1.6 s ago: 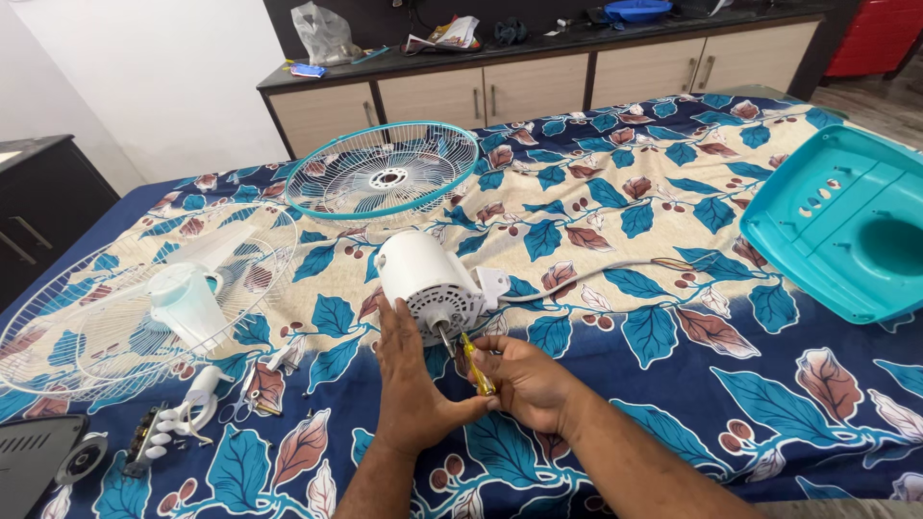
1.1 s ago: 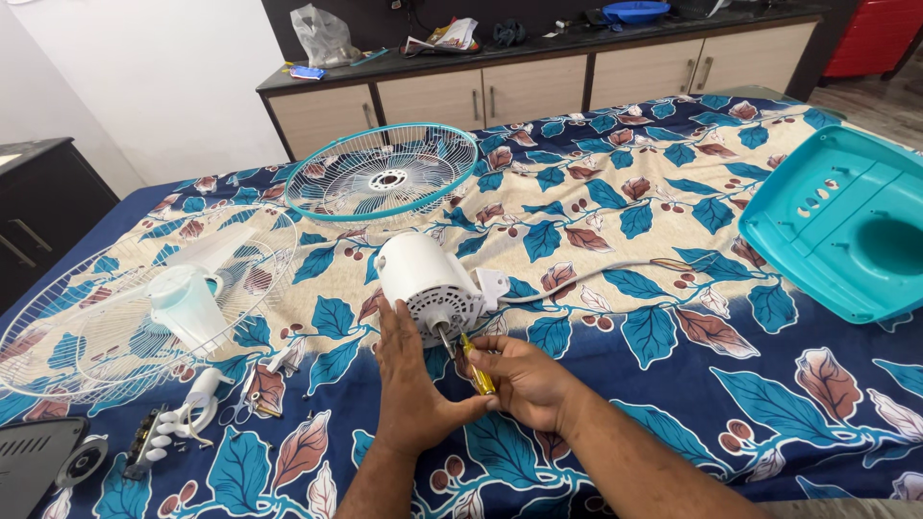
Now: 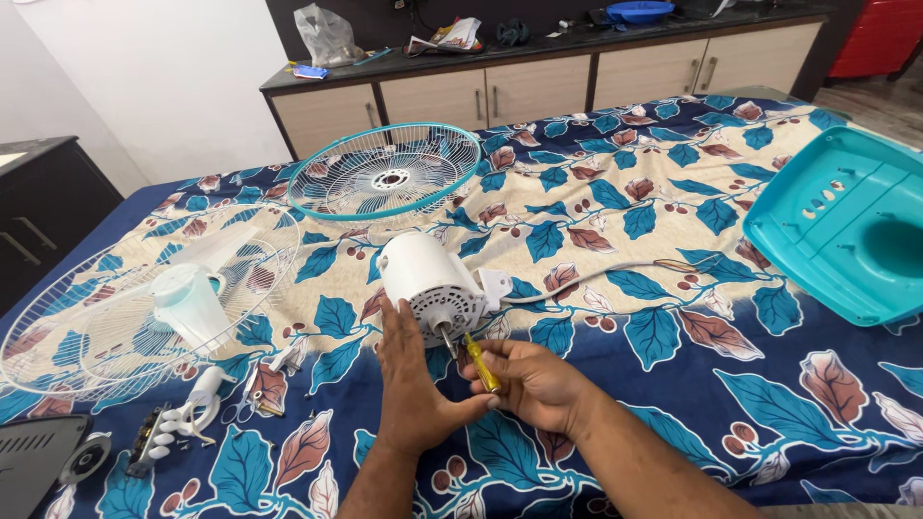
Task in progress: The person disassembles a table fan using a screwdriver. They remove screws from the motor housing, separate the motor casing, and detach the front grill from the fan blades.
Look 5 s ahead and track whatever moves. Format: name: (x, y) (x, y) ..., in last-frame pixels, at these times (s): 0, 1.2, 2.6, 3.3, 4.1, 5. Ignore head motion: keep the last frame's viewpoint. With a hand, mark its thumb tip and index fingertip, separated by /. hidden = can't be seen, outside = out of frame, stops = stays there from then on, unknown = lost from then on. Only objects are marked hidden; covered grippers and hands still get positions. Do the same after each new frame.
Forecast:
yellow-handled screwdriver: (480, 363) (477, 367) (511, 344) hidden hidden hidden
left hand: (495, 402)/(397, 301) (494, 399)/(397, 300) (442, 336)/(379, 295) (408, 337)/(389, 322) (409, 337)/(394, 327) (401, 338)/(377, 327)
right hand: (488, 354)/(473, 350) (490, 362)/(475, 353) (513, 367)/(515, 338) (456, 325)/(466, 315) (455, 326)/(469, 320) (471, 312)/(478, 307)

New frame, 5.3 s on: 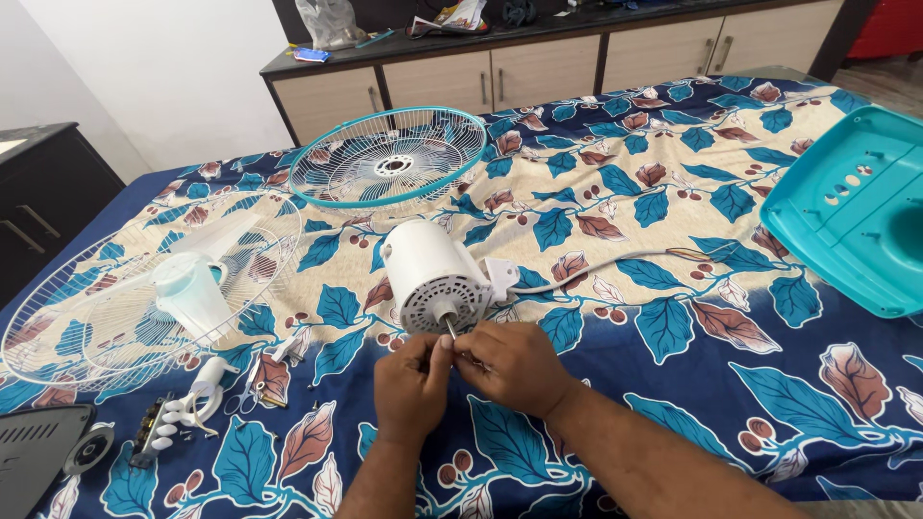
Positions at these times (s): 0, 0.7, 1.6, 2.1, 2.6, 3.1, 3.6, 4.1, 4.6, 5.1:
yellow-handled screwdriver: hidden hidden (535, 351) (530, 341) (527, 326) (479, 320) (475, 322) (478, 333) (482, 333) (469, 312)
left hand: (446, 340)/(446, 349) (416, 335)/(415, 339) (292, 388)/(276, 371) (345, 345)/(314, 331) (479, 348)/(389, 292) (472, 345)/(390, 292) (472, 349)/(391, 292) (468, 346)/(393, 291) stops
right hand: (452, 359)/(458, 348) (502, 306)/(503, 307) (526, 285)/(531, 281) (530, 362)/(542, 339) (523, 341)/(536, 321) (488, 318)/(474, 348) (475, 333)/(476, 353) (482, 322)/(469, 349) (484, 303)/(473, 327) (468, 310)/(476, 327)

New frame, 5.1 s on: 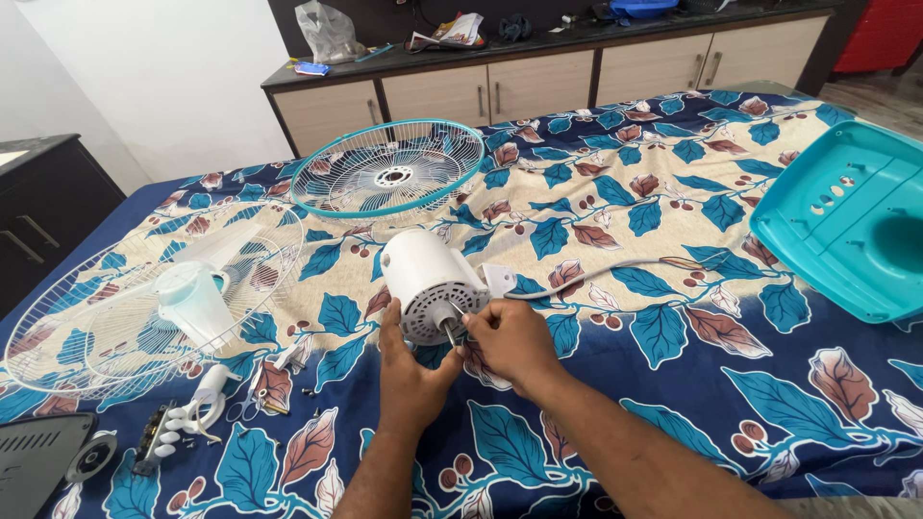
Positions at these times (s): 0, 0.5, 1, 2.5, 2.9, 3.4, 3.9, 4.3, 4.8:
yellow-handled screwdriver: (467, 320) (471, 320) (480, 343) (465, 325) (470, 326) (464, 323) (471, 331) stops
left hand: (461, 352)/(392, 303) (462, 351)/(394, 303) (513, 379)/(478, 351) (454, 333)/(470, 356) (456, 333)/(472, 355) (456, 335)/(473, 357) (455, 315)/(468, 335) (455, 316)/(470, 332) (449, 320)/(467, 343)
right hand: (466, 317)/(474, 335) (462, 326)/(476, 318) (464, 309)/(469, 325) (463, 329)/(472, 345) (467, 333)/(484, 342) (474, 344)/(482, 348) (467, 342)/(482, 327) (455, 345)/(464, 352) (475, 326)/(471, 342)

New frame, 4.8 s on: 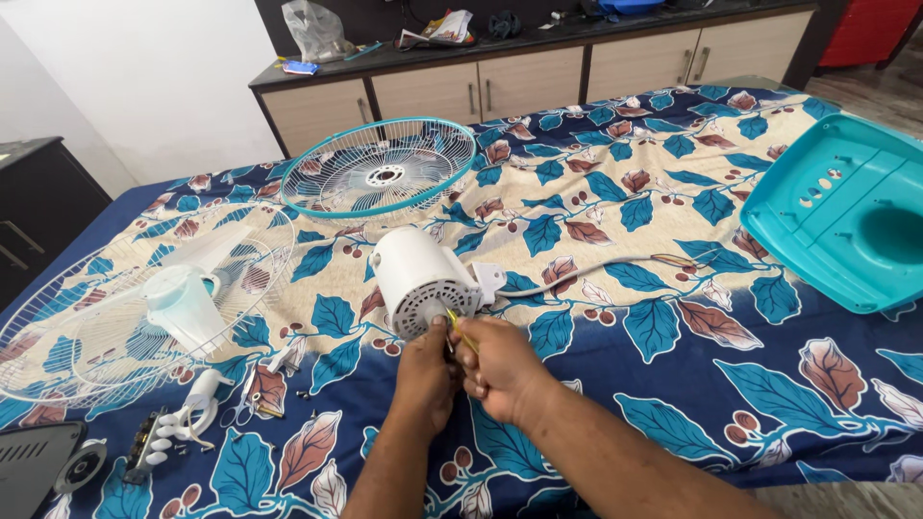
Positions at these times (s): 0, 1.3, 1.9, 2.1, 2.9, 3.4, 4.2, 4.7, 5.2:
yellow-handled screwdriver: (460, 330) (455, 325) (464, 349) (466, 351) (461, 321) (467, 345) (453, 312) (455, 324) (452, 311)
right hand: (465, 321)/(461, 338) (456, 354)/(452, 329) (480, 347)/(460, 355) (471, 350)/(463, 353) (459, 334)/(472, 337) (455, 344)/(468, 332) (463, 313)/(463, 322) (444, 330)/(461, 298) (462, 325)/(459, 322)

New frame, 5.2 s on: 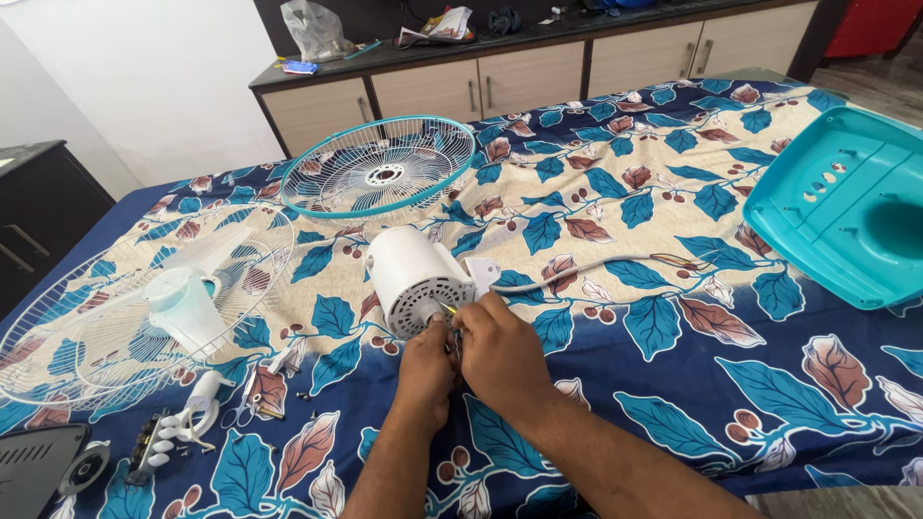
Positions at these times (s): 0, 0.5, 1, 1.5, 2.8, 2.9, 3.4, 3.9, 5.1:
yellow-handled screwdriver: (451, 311) (458, 312) (458, 314) (465, 348) (457, 356) (457, 354) (458, 351) (463, 333) (472, 325)
right hand: (462, 325)/(459, 322) (451, 321)/(467, 298) (460, 325)/(473, 308) (471, 332)/(475, 338) (469, 357)/(462, 366) (471, 356)/(462, 367) (470, 357)/(464, 362) (463, 344)/(475, 344) (474, 340)/(467, 321)

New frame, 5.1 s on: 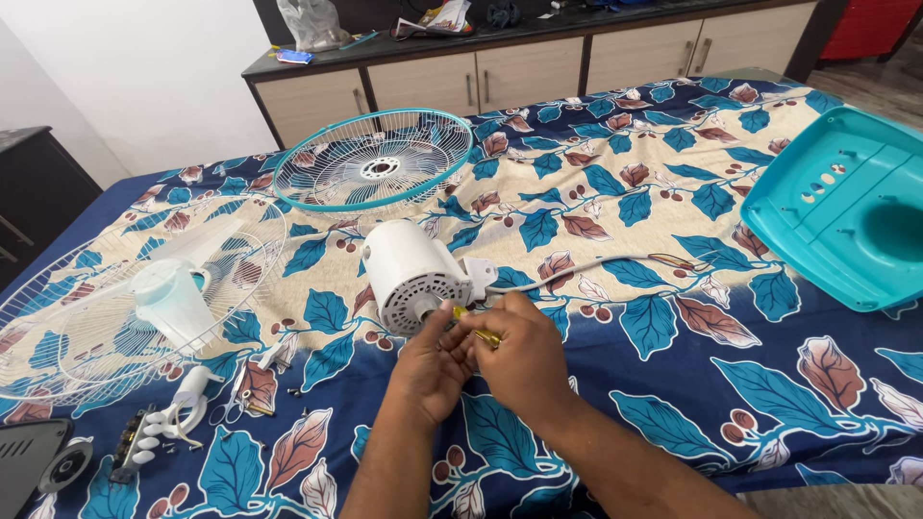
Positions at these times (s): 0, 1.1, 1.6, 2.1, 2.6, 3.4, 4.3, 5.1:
yellow-handled screwdriver: (472, 323) (469, 333) (454, 321) (443, 318) (442, 315) (452, 312) (524, 305) (511, 332)
left hand: (445, 311)/(460, 319) (444, 302)/(456, 332) (434, 304)/(452, 305) (429, 298)/(446, 303) (430, 297)/(456, 299) (438, 305)/(459, 306) (441, 302)/(417, 298) (401, 333)/(389, 333)
right hand: (474, 338)/(467, 319) (453, 331)/(472, 303) (443, 338)/(467, 309) (443, 336)/(453, 307) (436, 344)/(438, 324) (458, 338)/(459, 318) (546, 294)/(554, 289) (528, 301)/(526, 293)

